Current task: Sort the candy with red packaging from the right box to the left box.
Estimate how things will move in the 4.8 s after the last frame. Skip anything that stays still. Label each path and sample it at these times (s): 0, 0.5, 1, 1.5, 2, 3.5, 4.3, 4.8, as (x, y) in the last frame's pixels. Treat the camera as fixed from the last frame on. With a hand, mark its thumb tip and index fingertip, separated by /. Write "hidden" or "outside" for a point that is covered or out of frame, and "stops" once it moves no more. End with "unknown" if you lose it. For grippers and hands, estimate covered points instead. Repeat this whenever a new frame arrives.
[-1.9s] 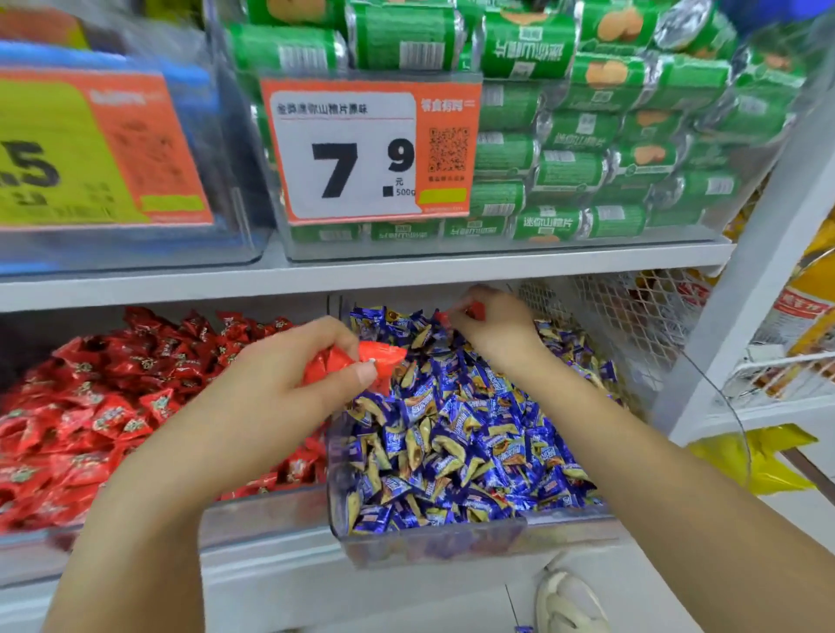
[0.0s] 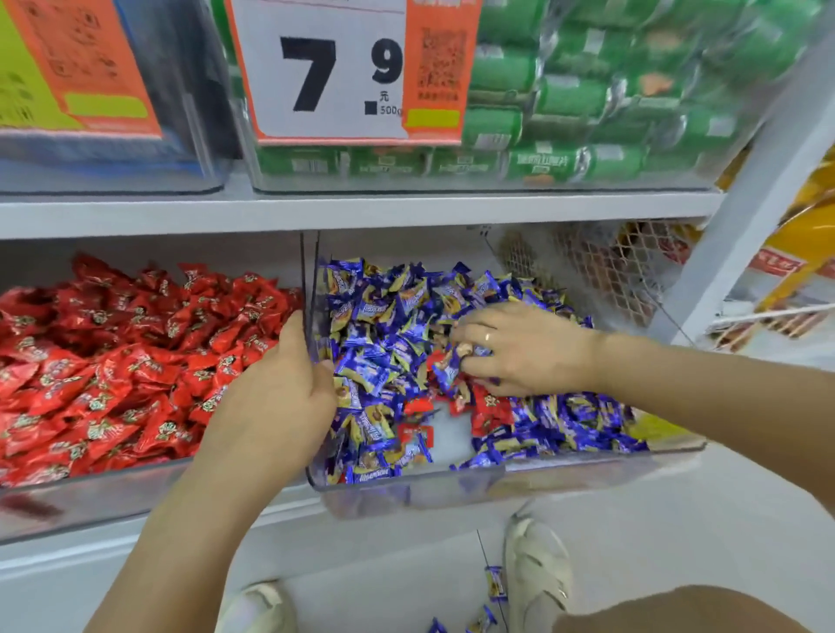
clear bin of blue-wrapped candies: (470, 378) (471, 374) (464, 361) (482, 379) stops
handful of red-wrapped candies: hidden hidden hidden hidden hidden (542, 403) (547, 405) (578, 356)
left hand: (323, 353)/(303, 304) (320, 344)/(296, 301) (320, 347)/(298, 297) (335, 361)/(292, 301) (417, 420)/(372, 357) (491, 382)/(488, 388) (509, 421)/(466, 421) (448, 375)/(439, 366)

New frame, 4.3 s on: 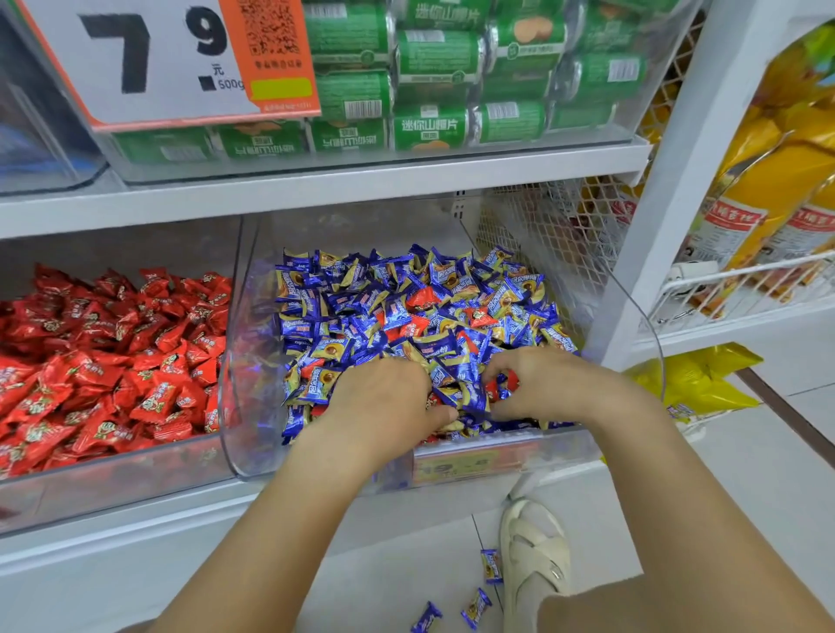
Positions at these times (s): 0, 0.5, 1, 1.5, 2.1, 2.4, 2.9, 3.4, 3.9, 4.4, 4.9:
handful of red-wrapped candies: hidden (382, 326) (405, 330) (398, 339) (367, 317) (362, 314) (354, 308) (361, 351) (368, 396) (406, 428) (355, 352)
handful of red-wrapped candies: (501, 384) (524, 331) (497, 317) (493, 313) (477, 318) (470, 302) (448, 311) (474, 362) (434, 412) (476, 366) (448, 319)
left hand: (457, 402)/(417, 404) (390, 359)/(379, 351) (406, 312)/(412, 279) (410, 336)/(404, 300) (351, 303)/(373, 297) (371, 312)/(385, 304) (354, 307)/(367, 293) (360, 394)/(352, 418) (385, 399)/(338, 399) (412, 449)/(434, 439) (374, 356)/(377, 353)
right hand: (486, 407)/(479, 387) (508, 344)/(529, 340) (482, 327)/(466, 283) (469, 315)/(482, 316) (462, 328)/(486, 337) (458, 310)/(463, 304) (425, 316)/(444, 296) (441, 379)/(435, 386) (425, 433)/(450, 420) (459, 385)/(466, 364) (421, 331)/(437, 335)

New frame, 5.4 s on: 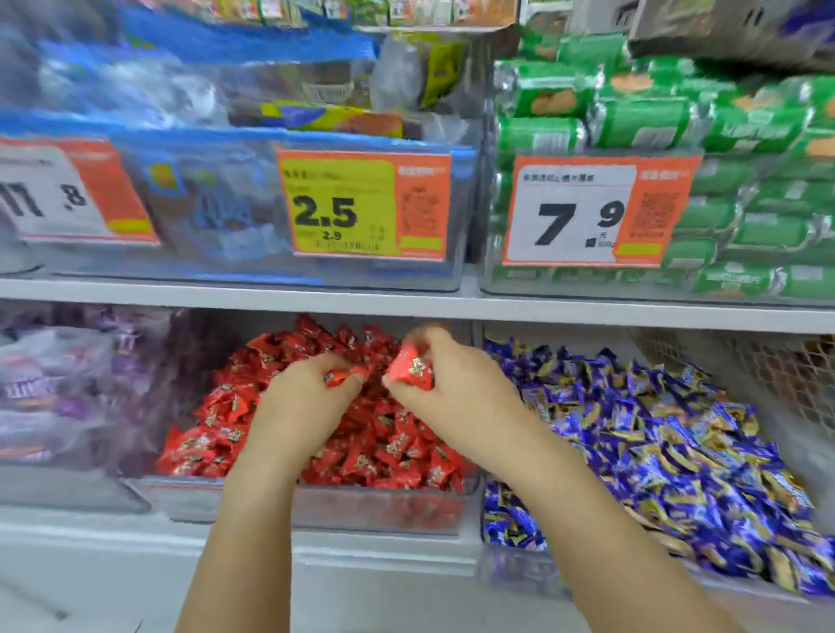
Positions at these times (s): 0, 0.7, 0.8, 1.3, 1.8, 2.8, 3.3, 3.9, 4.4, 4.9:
handful of red-wrapped candies: hidden hidden hidden hidden hidden hidden hidden (583, 496) (586, 459) (587, 451)
handful of red-wrapped candies: hidden hidden hidden hidden hidden hidden hidden (634, 510) (683, 501) (647, 514)
left hand: (360, 370)/(355, 367) (501, 390)/(473, 355) (502, 403)/(477, 354) (493, 404)/(468, 351) (494, 406)/(474, 349) (580, 490)/(539, 406) (593, 459)/(585, 368) (572, 513)/(564, 481) (593, 453)/(576, 425) (596, 448)/(583, 459)
right hand: (379, 376)/(398, 337) (534, 491)/(513, 469) (520, 533)/(492, 488) (638, 486)/(641, 458) (622, 512)/(603, 437) (622, 534)/(624, 463) (685, 481)/(681, 410) (617, 516)/(615, 483) (670, 506)/(636, 497) (629, 526)/(635, 516)

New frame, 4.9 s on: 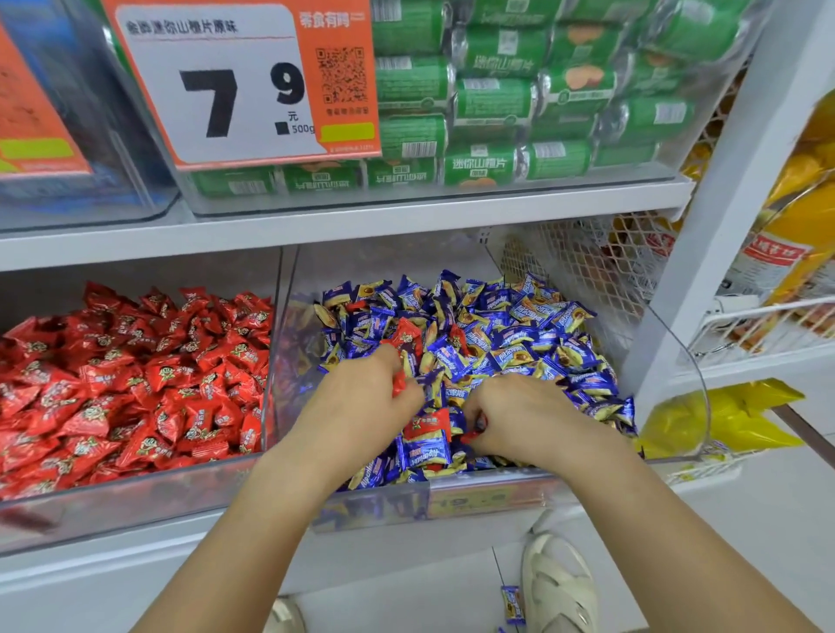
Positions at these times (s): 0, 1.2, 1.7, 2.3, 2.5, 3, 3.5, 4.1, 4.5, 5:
handful of red-wrapped candies: (401, 378) (430, 440) (401, 404) (386, 369) (375, 346) (410, 334) (398, 346) (87, 361) hidden hidden
handful of red-wrapped candies: (478, 424) (532, 394) (535, 409) (523, 387) (515, 391) (479, 320) (469, 328) (265, 325) hidden hidden
left hand: (412, 374)/(393, 388) (437, 451)/(438, 439) (419, 409)/(414, 396) (403, 371)/(378, 376) (391, 352)/(373, 356) (388, 344)/(414, 297) (400, 344)/(406, 338) (122, 352)/(115, 352) (74, 322)/(40, 289) (306, 349)/(280, 306)
right hand: (460, 440)/(468, 429) (517, 409)/(532, 397) (521, 452)/(543, 420) (499, 396)/(519, 369) (491, 400)/(492, 375) (457, 328)/(468, 319) (453, 342)/(463, 330) (235, 365)/(238, 339) (135, 384)/(148, 320) (403, 342)/(402, 328)

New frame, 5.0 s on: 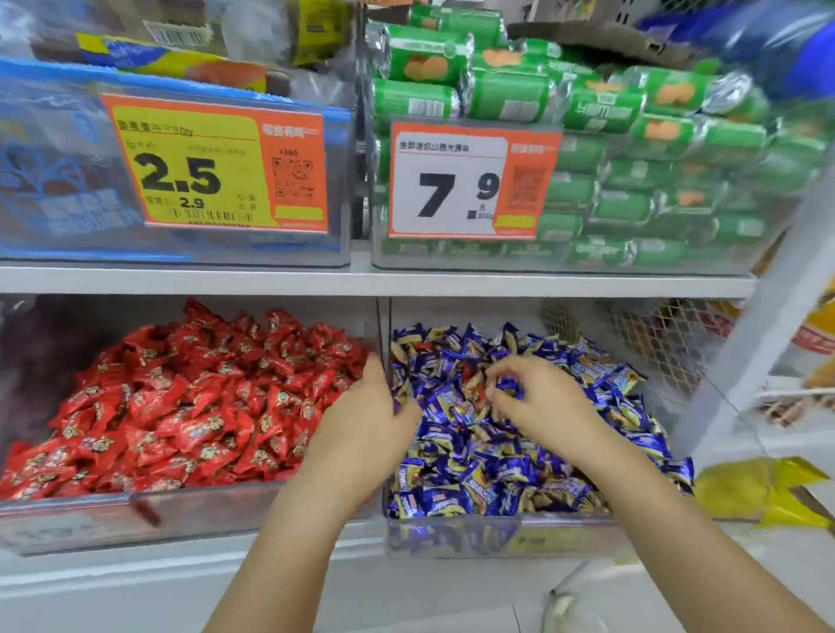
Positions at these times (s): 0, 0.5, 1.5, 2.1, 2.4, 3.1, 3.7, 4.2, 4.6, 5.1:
clear bin of blue-wrapped candies: (535, 437) (530, 431) (525, 430) (532, 433) (554, 443) (539, 432) stops
handful of red-wrapped candies: hidden hidden hidden hidden hidden (496, 425) (519, 410) (544, 439) (528, 406) (558, 472)
handful of red-wrapped candies: hidden hidden hidden hidden hidden (622, 427) (610, 435) (623, 403) (613, 415) (602, 450)
left hand: (412, 382)/(384, 341) (394, 396)/(383, 363) (396, 393)/(384, 357) (391, 405)/(384, 372) (412, 387)/(388, 341) (501, 435)/(497, 416) (556, 393)/(525, 416) (561, 456)/(556, 425) (549, 404)/(528, 407) (583, 479)/(575, 458)
right hand: (483, 385)/(479, 372) (398, 382)/(400, 344) (398, 351)/(401, 370) (484, 450)/(497, 425) (591, 399)/(585, 391) (602, 436)/(594, 420) (589, 428)/(621, 440) (604, 393)/(637, 427) (587, 403)/(592, 414) (594, 462)/(595, 456)

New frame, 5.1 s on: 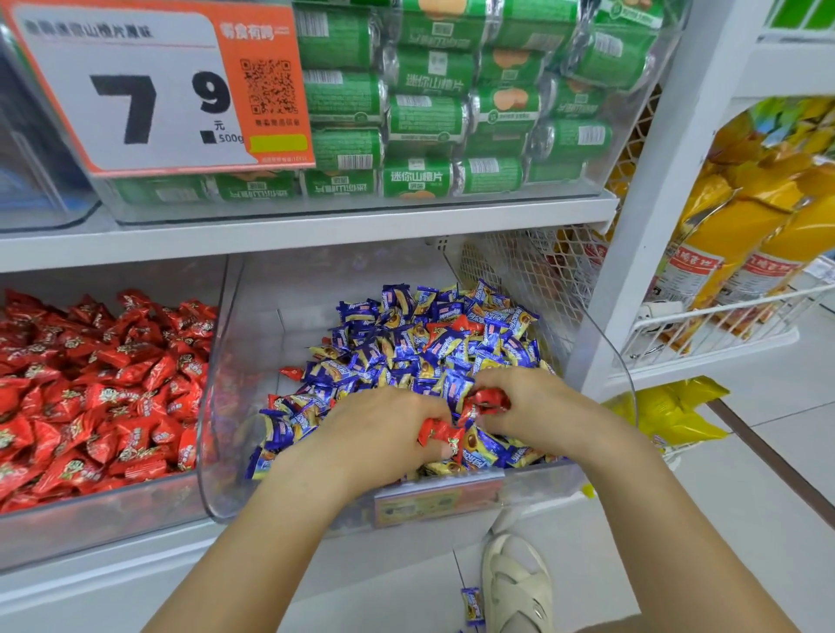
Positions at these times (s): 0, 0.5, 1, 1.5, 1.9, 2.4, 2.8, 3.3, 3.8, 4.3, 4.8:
handful of red-wrapped candies: (437, 432) (380, 351) (398, 329) (423, 358) (429, 360) (407, 345) (391, 396) (338, 416) (166, 363) outside hidden
handful of red-wrapped candies: (485, 402) (498, 356) (469, 326) (484, 331) (551, 370) (541, 366) (468, 387) (407, 417) (374, 347) hidden hidden
left hand: (458, 437)/(458, 414) (398, 355)/(371, 367) (402, 322)/(414, 322) (419, 361)/(436, 331) (431, 359)/(443, 328) (428, 339)/(418, 342) (424, 397)/(390, 399) (370, 413)/(339, 415) (225, 359)/(201, 352) outside (194, 410)/(89, 337)
right hand: (480, 415)/(478, 410) (478, 363)/(475, 359) (468, 336)/(443, 308) (457, 328)/(445, 327) (526, 371)/(518, 355) (523, 371)/(533, 371) (462, 390)/(448, 362) (390, 431)/(399, 402) (314, 356)/(354, 359) (76, 384)/(91, 303) (264, 393)/(263, 370)

